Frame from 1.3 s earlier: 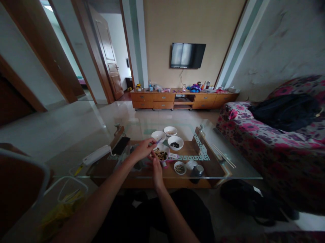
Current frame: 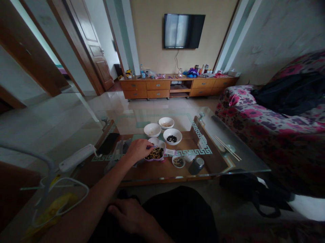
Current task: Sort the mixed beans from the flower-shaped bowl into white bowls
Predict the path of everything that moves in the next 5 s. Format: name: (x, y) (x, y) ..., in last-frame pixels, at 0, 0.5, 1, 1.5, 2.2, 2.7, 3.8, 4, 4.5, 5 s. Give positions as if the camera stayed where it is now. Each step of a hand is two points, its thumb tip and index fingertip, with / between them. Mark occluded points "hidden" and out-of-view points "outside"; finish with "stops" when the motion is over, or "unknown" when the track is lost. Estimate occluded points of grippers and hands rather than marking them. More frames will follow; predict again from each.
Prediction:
right hand: (109, 209)/(105, 209) (106, 212)/(105, 210) (107, 213)/(106, 211) (108, 211)/(108, 211) (110, 211)/(115, 210) (112, 216)/(119, 212) (114, 217)/(120, 211) stops

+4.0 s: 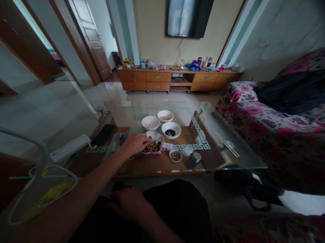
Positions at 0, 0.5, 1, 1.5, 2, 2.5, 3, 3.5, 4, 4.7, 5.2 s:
purple tweezers: (149, 142) (146, 141) (147, 142) (147, 142) (150, 141) (150, 141) (150, 142) (154, 132) (158, 129) (175, 135) (174, 139)
left hand: (148, 143)/(151, 142) (147, 142)/(149, 141) (147, 144)/(151, 142) (147, 143)/(151, 142) (150, 143)/(153, 142) (150, 143)/(152, 142) (149, 143)/(152, 142) (156, 132)/(157, 130) (160, 128)/(160, 127) (156, 155)/(159, 152) (146, 149)/(146, 147)
right hand: (108, 208)/(114, 203) (108, 207)/(115, 202) (109, 208)/(116, 202) (110, 208)/(116, 203) (111, 208)/(116, 202) (112, 207)/(117, 202) (112, 207)/(117, 201) (118, 202)/(117, 198) unknown

